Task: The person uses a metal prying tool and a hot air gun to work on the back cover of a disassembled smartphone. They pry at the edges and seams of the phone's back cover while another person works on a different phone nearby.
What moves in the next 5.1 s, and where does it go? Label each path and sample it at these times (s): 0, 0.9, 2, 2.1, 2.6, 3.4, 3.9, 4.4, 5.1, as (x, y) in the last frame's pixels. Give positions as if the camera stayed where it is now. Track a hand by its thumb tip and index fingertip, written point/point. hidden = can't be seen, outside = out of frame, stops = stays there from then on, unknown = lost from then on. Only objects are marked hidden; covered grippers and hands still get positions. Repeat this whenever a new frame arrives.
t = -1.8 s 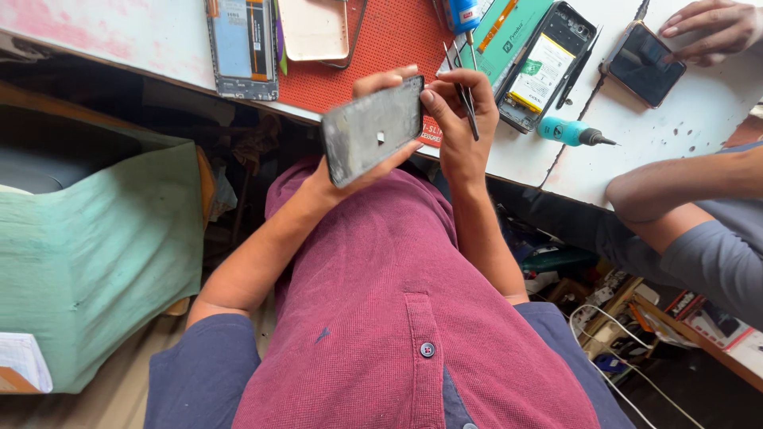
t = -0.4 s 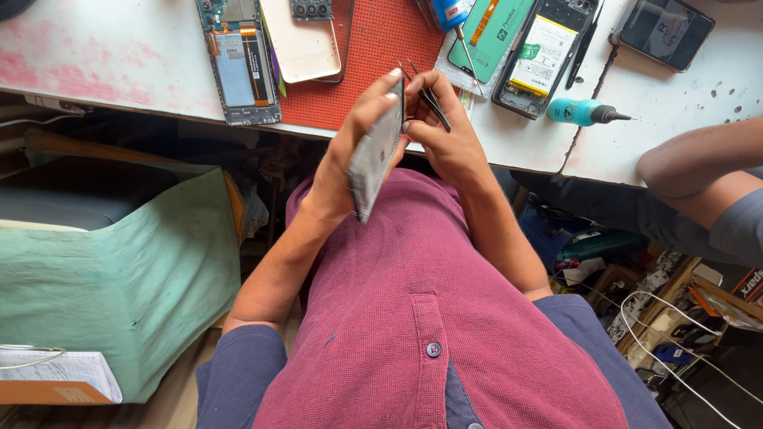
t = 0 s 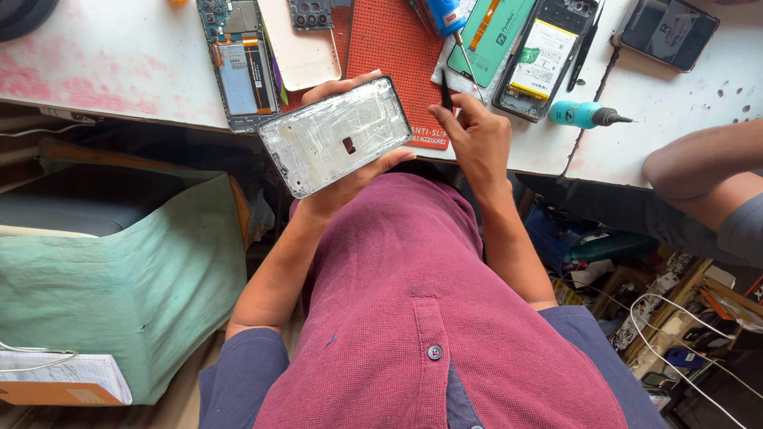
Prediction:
grey phone frame with black rim: (336, 136) (387, 126) (400, 126) (399, 134) (359, 126) (371, 132) (374, 129) (370, 129) (372, 111)
black metal tweezers (prying tool): (446, 94) (427, 64) hidden hidden (429, 88) (440, 68) (418, 35) (418, 42) (418, 44)
left hand: (412, 157)/(356, 86) (364, 128)/(367, 82) (379, 121)/(393, 73) (379, 126)/(391, 82) (349, 137)/(343, 72) (364, 76)/(359, 61) (370, 72)/(366, 59) (366, 70)/(365, 60) (363, 49)/(362, 41)
right hand: (434, 108)/(443, 103) (432, 87)/(430, 76) (411, 74)/(419, 45) (413, 51)/(411, 44) (442, 113)/(442, 82) (416, 77)/(423, 57) (398, 53)/(406, 35) (398, 57)/(407, 46) (400, 57)/(407, 46)

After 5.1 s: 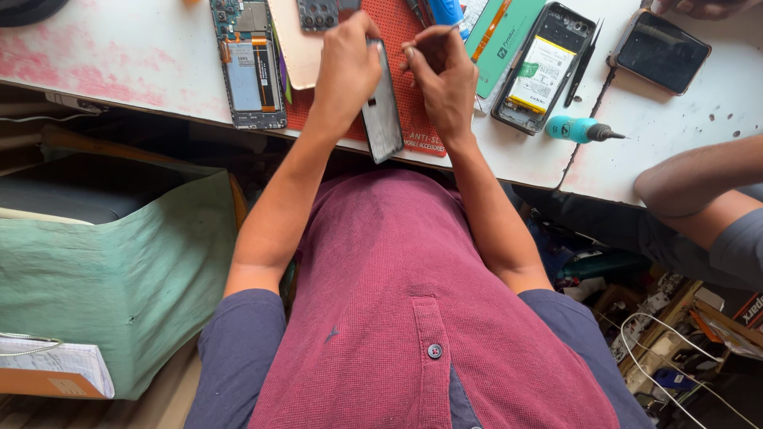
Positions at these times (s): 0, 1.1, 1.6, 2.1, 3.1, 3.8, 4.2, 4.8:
grey phone frame with black rim: (380, 104) (378, 93) (378, 92) (377, 94) (380, 90) (381, 88) (382, 82) (379, 60)
black metal tweezers (prying tool): (429, 39) (438, 78) (420, 13) (421, 19) (438, 83) (439, 112) (441, 115) (451, 91)
left hand: (375, 43)/(374, 34) (379, 28)/(376, 22) (379, 29)/(375, 22) (377, 30)/(373, 24) (378, 23)/(374, 15) (378, 24)/(373, 15) (378, 12)/(369, 5) (405, 57)/(398, 24)
right hand: (411, 51)/(418, 41) (416, 80)/(426, 73) (407, 17)/(415, 11) (405, 22)/(413, 15) (418, 90)/(425, 82) (420, 118)/(427, 111) (426, 117)/(433, 112) (429, 97)/(438, 86)

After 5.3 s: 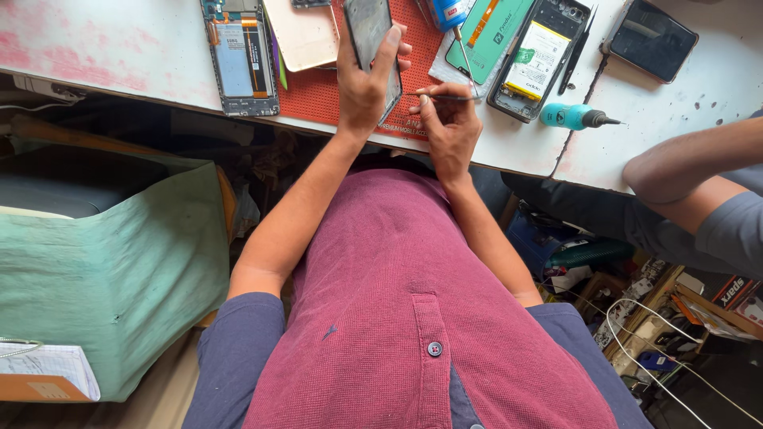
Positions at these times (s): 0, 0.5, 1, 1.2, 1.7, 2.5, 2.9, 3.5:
grey phone frame with black rim: (374, 48) (369, 51) (362, 58) (364, 58) (361, 55) (369, 46) stops
black metal tweezers (prying tool): (442, 97) (443, 92) (441, 102) (444, 114) (437, 110) (439, 70) (437, 80) (446, 77)
left hand: (394, 37)/(395, 21) (396, 64)/(371, 25) (381, 56)/(378, 34) (382, 54)/(378, 30) (372, 53)/(369, 21) (367, 33)/(370, 7) (368, 35)/(371, 3) (371, 32)/(378, 13)
right hand: (424, 101)/(434, 94) (422, 92)/(432, 90) (426, 93)/(434, 93) (423, 95)/(432, 94) (420, 100)/(432, 98) (421, 78)/(431, 72) stops

